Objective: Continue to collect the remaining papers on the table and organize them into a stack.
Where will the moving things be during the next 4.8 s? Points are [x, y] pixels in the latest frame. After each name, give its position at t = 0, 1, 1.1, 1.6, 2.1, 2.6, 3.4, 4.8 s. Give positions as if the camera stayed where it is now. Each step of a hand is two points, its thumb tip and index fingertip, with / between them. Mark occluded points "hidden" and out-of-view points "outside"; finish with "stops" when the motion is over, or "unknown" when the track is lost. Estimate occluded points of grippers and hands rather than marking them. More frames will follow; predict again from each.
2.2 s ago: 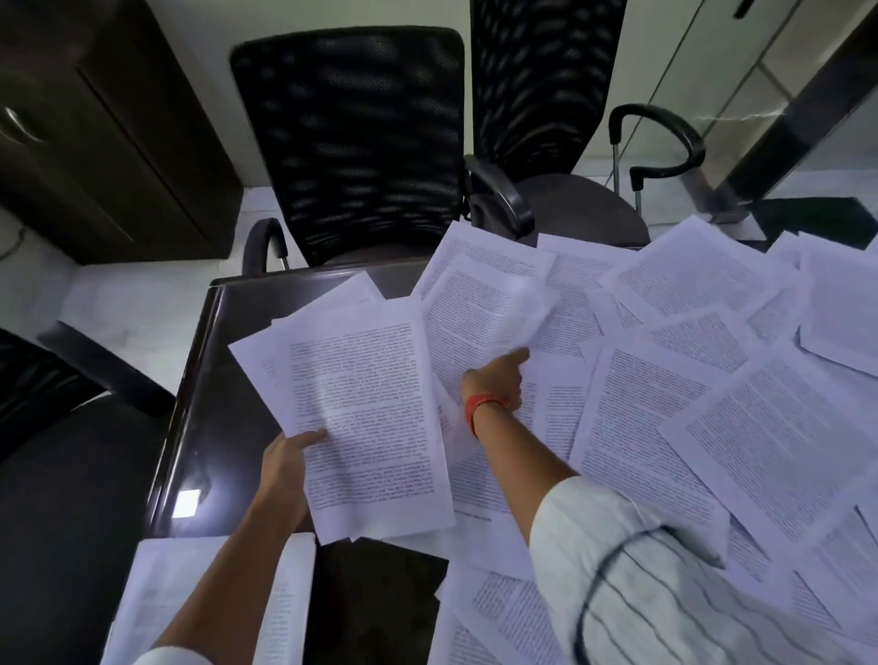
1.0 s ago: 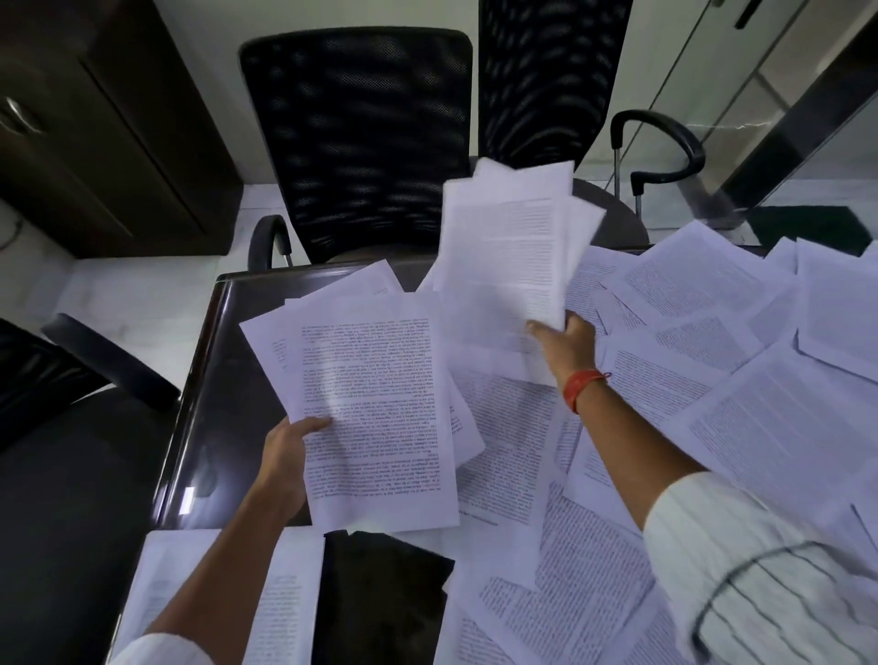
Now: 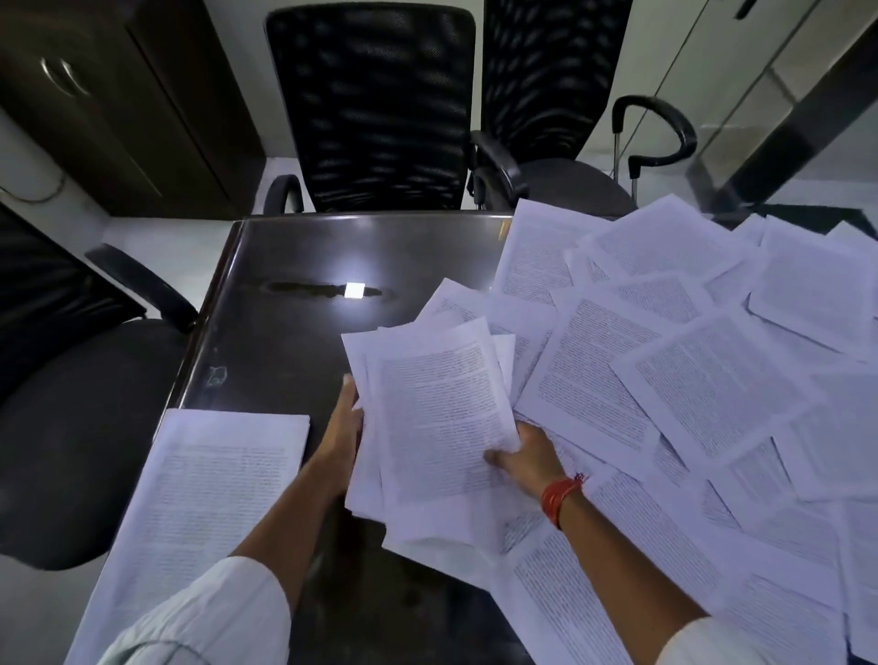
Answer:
bundle of printed papers: [428, 428] [468, 335] [468, 357] [455, 385] [463, 361] [465, 380] [282, 367] [372, 450]
printed sheet with heading: [494, 322] [494, 322] [494, 322] [494, 322] [494, 322] [494, 322] [450, 349] [394, 465]
left hand: [360, 378]/[399, 395] [413, 379]/[420, 340] [416, 381]/[420, 353] [417, 378]/[415, 361] [431, 363]/[421, 338] [418, 396]/[417, 363] [251, 385]/[247, 370] [352, 423]/[353, 417]
right hand: [482, 459]/[488, 440] [528, 357]/[546, 330] [518, 370]/[552, 335] [496, 376]/[496, 387] [509, 369]/[527, 337] [505, 408]/[508, 373] [441, 410]/[446, 406] [389, 458]/[422, 413]

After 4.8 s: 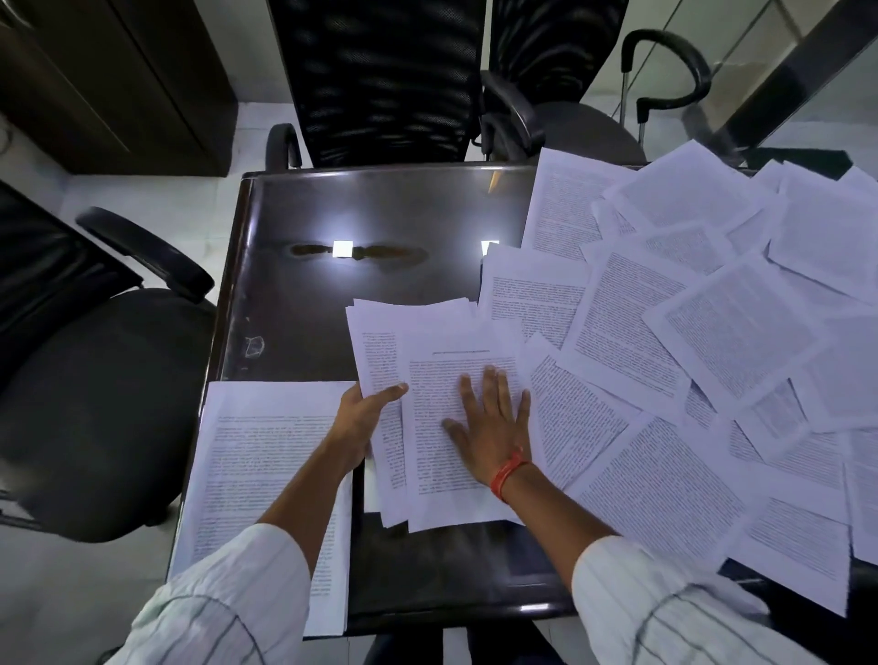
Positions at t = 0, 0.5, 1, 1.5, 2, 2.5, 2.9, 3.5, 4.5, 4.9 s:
bundle of printed papers: [425, 411] [430, 366] [517, 352] [576, 382] [367, 369] [384, 436] [448, 489] [476, 466] [484, 495] [444, 494]
printed sheet: [569, 418] [569, 418] [569, 418] [569, 418] [562, 418] [557, 397] [496, 438] [468, 450] hidden hidden
printed sheet: [658, 494] [658, 494] [658, 494] [658, 494] [658, 494] [658, 494] [658, 494] [658, 494] [631, 472] [538, 480]
left hand: [405, 386]/[401, 380] [393, 374]/[389, 356] [460, 365]/[453, 335] [513, 407]/[503, 368] [357, 391]/[333, 381] [358, 440]/[347, 430] [442, 465]/[445, 446] [430, 438]/[433, 420] [433, 460]/[442, 448] [426, 465]/[436, 450]
right hand: [444, 418]/[468, 373] [467, 350]/[502, 324] [554, 359]/[565, 336] [587, 402]/[590, 378] [495, 470]/[530, 414] [556, 407]/[557, 417] [462, 407]/[470, 416] [542, 443]/[590, 427] [557, 475]/[565, 487] [458, 476]/[473, 489]

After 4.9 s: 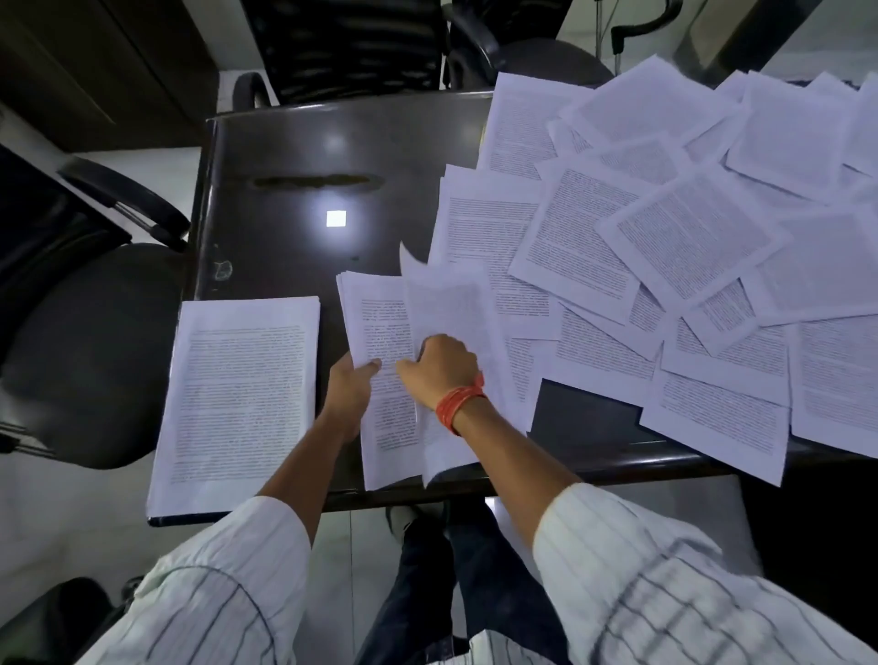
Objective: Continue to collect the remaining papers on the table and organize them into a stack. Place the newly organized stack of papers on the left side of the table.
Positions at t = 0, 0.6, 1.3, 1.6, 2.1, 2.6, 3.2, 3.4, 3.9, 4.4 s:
bundle of printed papers: [387, 373] [417, 339] [379, 289] [294, 352] [265, 398] [259, 400] [285, 402] [282, 397] [273, 369] [273, 369]
printed sheet: [460, 343] [418, 337] hidden hidden hidden hidden hidden hidden hidden hidden
left hand: [377, 358]/[387, 347] [370, 333]/[373, 319] [338, 321]/[338, 323] [232, 358]/[222, 337] [215, 407]/[180, 388] [236, 400]/[176, 401] [266, 402]/[201, 397] [325, 339]/[280, 319] [526, 280]/[500, 258] [516, 228]/[512, 259]
right hand: [400, 358]/[415, 371] [450, 307]/[494, 299] [432, 324]/[441, 298] [336, 359]/[349, 344] [297, 412]/[327, 385] [276, 427]/[326, 379] [320, 413]/[356, 382] [408, 353]/[438, 328] [572, 310]/[592, 274] [595, 301]/[584, 294]

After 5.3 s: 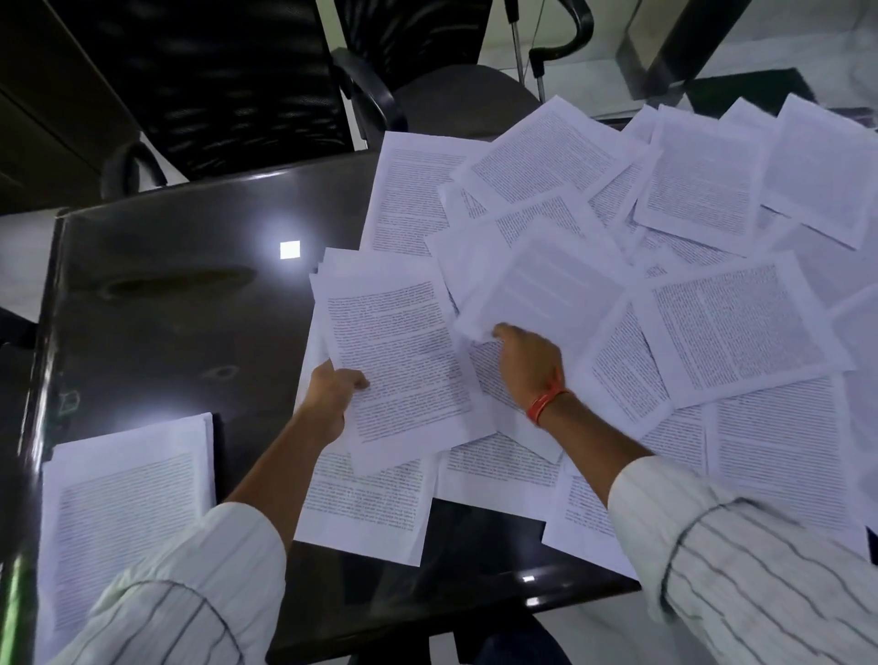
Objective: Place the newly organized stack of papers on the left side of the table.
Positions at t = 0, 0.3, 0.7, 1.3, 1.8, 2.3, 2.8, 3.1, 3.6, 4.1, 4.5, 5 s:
printed sheet: [398, 363] [399, 451] [403, 440] [379, 455] [379, 458] hidden hidden hidden hidden hidden hidden hidden
printed sheet: [549, 295] [402, 346] [369, 343] [347, 411] hidden hidden hidden hidden hidden hidden hidden hidden
half-printed sheet: [514, 233] [514, 233] [524, 261] [376, 311] [345, 359] [367, 342] [345, 394] [361, 400] [248, 347] [238, 391] [259, 383] [170, 527]
few overlapping printed sheets: [370, 348] [370, 348] [370, 348] [370, 348] [370, 348] [423, 309] hidden hidden hidden hidden hidden hidden
printed sheet: [368, 496] [368, 496] [368, 496] [368, 496] [368, 496] [368, 496] [368, 496] [373, 542] hidden hidden hidden hidden
left hand: [366, 382]/[366, 368] [356, 335]/[377, 342] [336, 370]/[339, 363] [311, 368]/[327, 372] [322, 375]/[319, 365] [359, 346]/[341, 297] [312, 392]/[321, 377] [367, 412]/[328, 370] [243, 376]/[214, 327] [225, 398]/[208, 355] [246, 418]/[227, 381] [124, 538]/[109, 516]
right hand: [513, 345]/[499, 330] [417, 415]/[398, 409] [471, 329]/[499, 298] [423, 372]/[397, 366] [446, 385]/[402, 362] [414, 321]/[438, 324] [379, 388]/[422, 360] [367, 418]/[412, 385] [348, 352]/[372, 329] [319, 381]/[339, 337] [331, 394]/[350, 353] [250, 492]/[259, 473]

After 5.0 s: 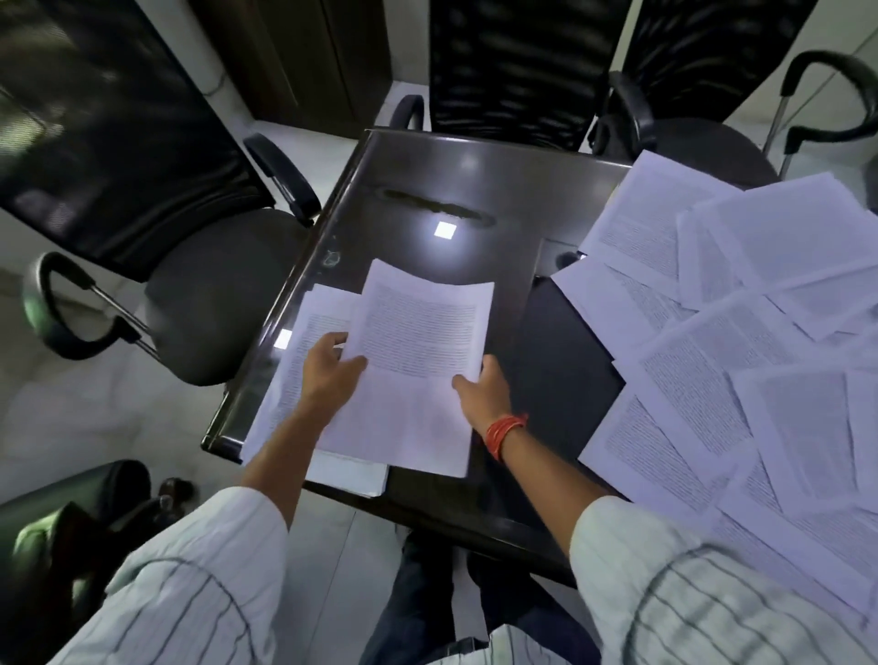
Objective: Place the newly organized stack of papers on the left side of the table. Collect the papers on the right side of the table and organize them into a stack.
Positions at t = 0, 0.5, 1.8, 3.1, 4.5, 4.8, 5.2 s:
half-printed sheet: [412, 367] [339, 381] [501, 360] hidden hidden hidden hidden
printed sheet: [796, 439] [796, 439] [792, 427] [786, 543] hidden hidden hidden
printed sheet: hidden hidden outside [835, 446] hidden hidden hidden
printed sheet: outside outside outside outside [849, 427] outside [872, 418]
left hand: [361, 363]/[353, 345] [307, 377]/[291, 367] [791, 415]/[779, 364] [794, 439]/[788, 433] [874, 448]/outside outside outside
right hand: [456, 377]/[465, 367] [384, 390]/[402, 382] [836, 440]/outside outside outside outside outside

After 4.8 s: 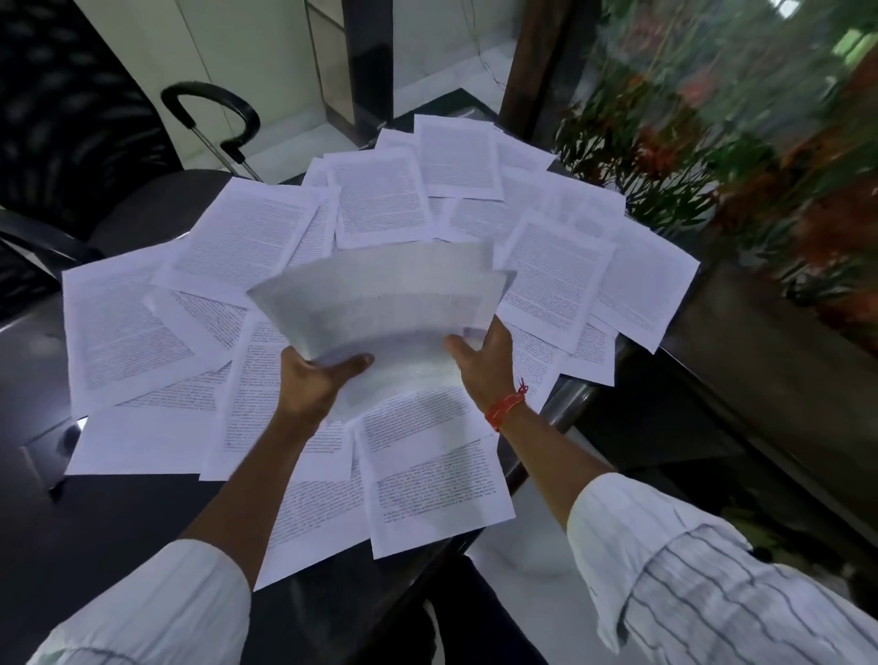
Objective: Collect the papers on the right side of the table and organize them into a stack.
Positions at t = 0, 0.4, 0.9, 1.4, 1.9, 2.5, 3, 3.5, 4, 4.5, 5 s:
printed sheet: [384, 315] [396, 314] [430, 347] [457, 417] [484, 397] [470, 392] [490, 388] [448, 422] hidden hidden hidden
printed sheet: [551, 278] [551, 278] [551, 265] [441, 321] [451, 312] hidden hidden hidden hidden hidden hidden
printed sheet: [645, 281] [645, 281] [645, 281] [645, 281] [638, 276] [473, 295] [452, 304] [408, 337] [419, 362] hidden hidden
printed sheet: [528, 363] [528, 363] [528, 363] [528, 363] [528, 363] [528, 363] [542, 342] [585, 274] [451, 303] [418, 337] [489, 259]
left hand: [376, 361]/[350, 329] [375, 336]/[360, 326] [410, 358]/[400, 352] [409, 322]/[421, 332] [427, 337]/[424, 328] [421, 293]/[437, 304] [427, 329]/[423, 322] [387, 363]/[377, 357] [392, 346]/[405, 345] [422, 356]/[415, 343] [484, 269]/[459, 249]
right hand: [443, 338]/[454, 310] [481, 308]/[487, 307] [509, 322]/[518, 294] [471, 381]/[450, 371] [569, 300]/[600, 281] [494, 349]/[475, 337] [545, 287]/[572, 252] [600, 197]/[592, 192] [502, 318]/[506, 311] [489, 338]/[506, 330] [546, 248]/[545, 231]

